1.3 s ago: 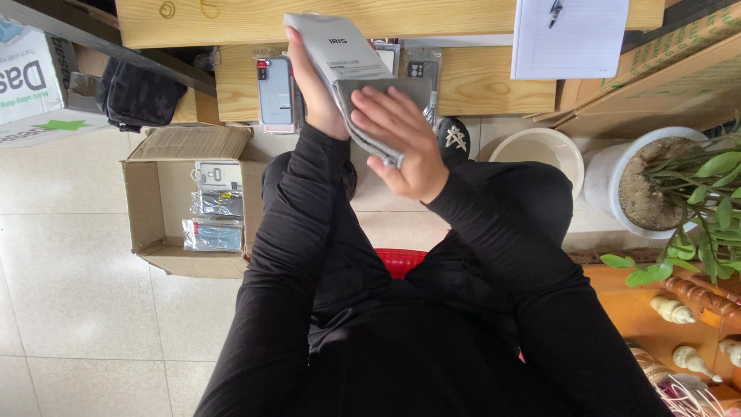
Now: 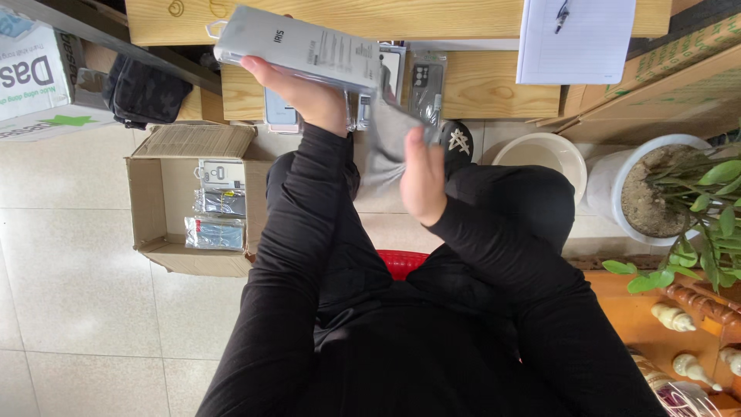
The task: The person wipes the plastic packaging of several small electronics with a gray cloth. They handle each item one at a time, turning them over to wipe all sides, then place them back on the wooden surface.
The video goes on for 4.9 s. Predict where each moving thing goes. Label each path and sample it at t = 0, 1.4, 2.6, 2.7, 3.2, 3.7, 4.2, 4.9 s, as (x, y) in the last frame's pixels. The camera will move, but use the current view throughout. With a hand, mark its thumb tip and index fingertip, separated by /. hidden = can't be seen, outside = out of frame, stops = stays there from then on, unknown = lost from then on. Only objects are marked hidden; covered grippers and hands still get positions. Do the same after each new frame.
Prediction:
white and clear phone case package: (301, 51) (354, 75) (349, 71) (356, 78) (306, 58) (359, 59) (408, 116) (431, 103)
gray cloth: (391, 132) (436, 104) (419, 111) (416, 113) (389, 139) (412, 84) (424, 75) (464, 67)
left hand: (242, 66)/(270, 11) (332, 132)/(312, 46) (316, 115)/(314, 37) (331, 126)/(322, 40) (314, 118)/(233, 47) (307, 35)/(370, 16) (388, 88)/(416, 63) (416, 107)/(429, 45)
right hand: (417, 138)/(419, 171) (473, 80)/(442, 67) (445, 88)/(431, 80) (440, 93)/(435, 86) (418, 116)/(404, 123) (390, 153)/(377, 102) (393, 135)/(386, 76) (499, 51)/(464, 47)

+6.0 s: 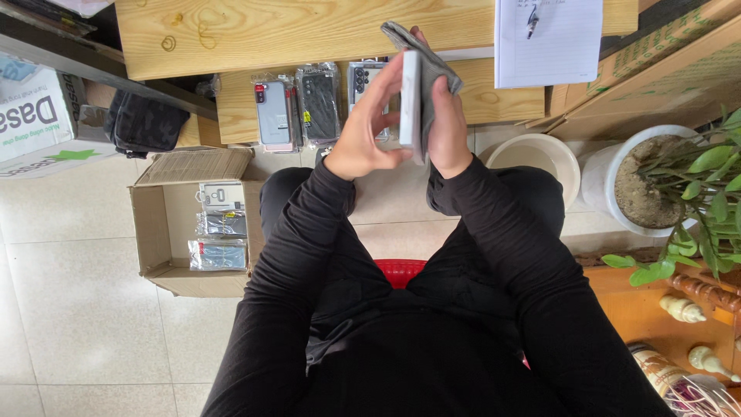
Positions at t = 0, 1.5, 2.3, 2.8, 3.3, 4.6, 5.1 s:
white and clear phone case package: (408, 107) (310, 46) (402, 112) (374, 82) (370, 78) (339, 66) (344, 73)
gray cloth: (428, 81) (400, 113) (439, 68) (413, 95) (412, 87) (401, 87) (400, 88)
left hand: (413, 154)/(403, 62) (323, 90)/(244, 17) (413, 144)/(416, 76) (392, 114)/(356, 34) (391, 109)/(348, 33) (370, 85)/(309, 19) (379, 89)/(332, 26)
right hand: (443, 81)/(418, 42) (443, 84)/(440, 79) (460, 83)/(437, 37) (434, 99)/(444, 131) (430, 96)/(438, 126) (419, 91)/(428, 121) (394, 106)/(392, 71)

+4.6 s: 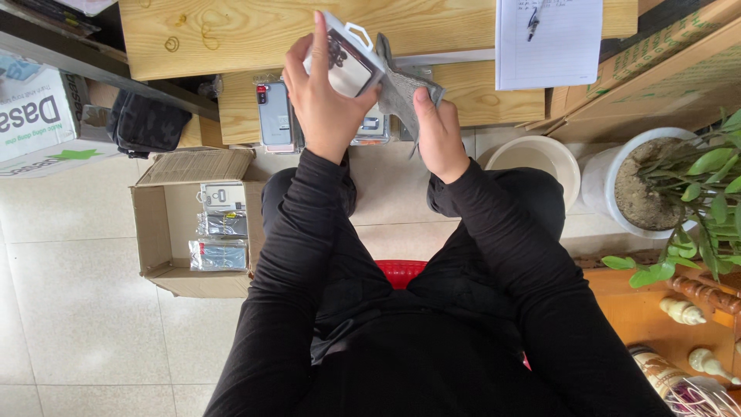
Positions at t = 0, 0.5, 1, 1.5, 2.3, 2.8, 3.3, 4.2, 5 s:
white and clear phone case package: (344, 70) (349, 76) (361, 83) (346, 69) (405, 111) (404, 111) (402, 109) (401, 103) (376, 82)
gray cloth: (405, 90) (404, 91) (419, 96) (409, 99) (444, 78) (444, 76) (453, 80) (443, 74) (434, 83)
left hand: (375, 88)/(316, 23) (383, 92)/(338, 30) (400, 102)/(351, 37) (379, 96)/(324, 26) (429, 147)/(406, 64) (427, 148)/(404, 69) (419, 144)/(411, 70) (423, 142)/(398, 62) (412, 112)/(359, 43)
right hand: (423, 94)/(432, 124) (399, 109)/(397, 75) (422, 90)/(410, 62) (439, 92)/(447, 126) (472, 72)/(433, 42) (472, 67)/(427, 45) (488, 60)/(441, 43) (470, 67)/(427, 45) (462, 72)/(458, 96)

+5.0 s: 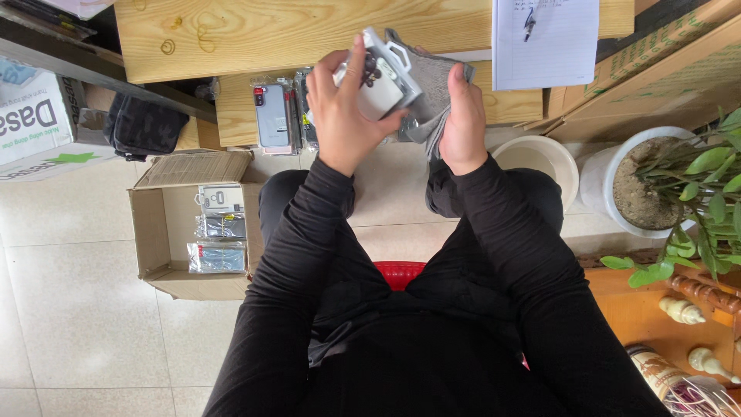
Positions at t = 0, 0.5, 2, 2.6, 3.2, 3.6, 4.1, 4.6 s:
white and clear phone case package: (373, 83) (393, 98) (395, 110) (353, 75) (369, 97) (365, 97) (358, 91) (351, 84)
gray cloth: (431, 83) (437, 82) (439, 78) (418, 99) (423, 55) (411, 57) (410, 59) (416, 109)
left hand: (409, 113)/(355, 45) (416, 132)/(382, 55) (411, 140)/(401, 65) (385, 102)/(332, 38) (416, 109)/(385, 60) (413, 110)/(386, 58) (405, 103)/(370, 53) (388, 104)/(344, 44)
right hand: (459, 73)/(455, 96) (460, 74)/(418, 50) (459, 80)/(428, 50) (446, 85)/(409, 68) (408, 101)/(398, 65) (399, 102)/(391, 67) (395, 105)/(389, 72) (427, 86)/(408, 71)

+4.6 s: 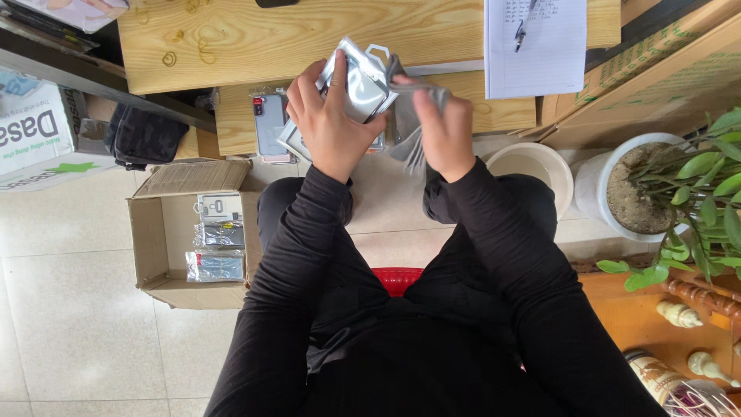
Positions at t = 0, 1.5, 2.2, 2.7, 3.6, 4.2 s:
gray cloth: (410, 118) (422, 105) (408, 114) (412, 112) stops
left hand: (383, 114)/(341, 57) (391, 104)/(339, 55) (390, 112)/(345, 57) (387, 107)/(339, 55) (397, 117)/(348, 65) (397, 118)/(353, 65)
right hand: (420, 96)/(402, 82) (463, 73)/(418, 65) (416, 104)/(403, 79) (425, 88)/(404, 78) (412, 97)/(402, 80) (409, 98)/(406, 72)

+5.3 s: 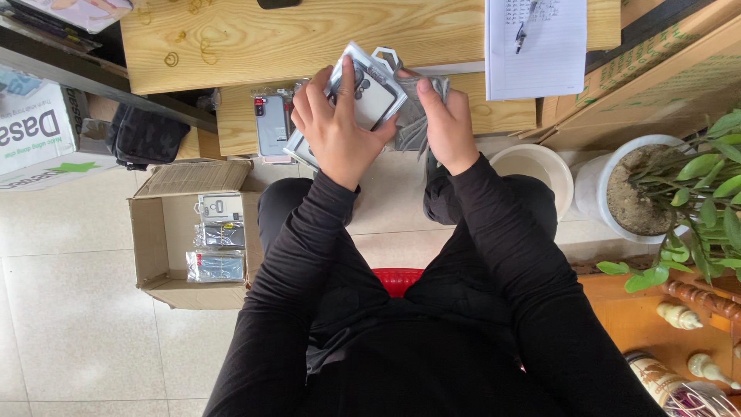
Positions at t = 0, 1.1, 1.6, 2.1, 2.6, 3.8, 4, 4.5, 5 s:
white and clear phone case package: (354, 100) (369, 110) (370, 119) (371, 119) (373, 115) (358, 100) (359, 101) (346, 93) (339, 101)
gray cloth: (415, 111) (432, 97) (424, 102) (415, 87) (413, 84) (413, 115) (407, 112) (399, 107) (452, 58)
left hand: (397, 110)/(346, 64) (405, 137)/(377, 73) (411, 149)/(393, 81) (413, 145)/(389, 79) (410, 143)/(385, 79) (398, 113)/(347, 64) (393, 113)/(349, 66) (376, 113)/(331, 62) (350, 84)/(314, 53)
right hand: (422, 83)/(399, 79) (463, 58)/(414, 79) (418, 83)/(422, 79) (415, 81)/(417, 71) (421, 90)/(421, 62) (413, 94)/(405, 88) (408, 97)/(401, 79) (405, 97)/(397, 86) (514, 46)/(470, 32)

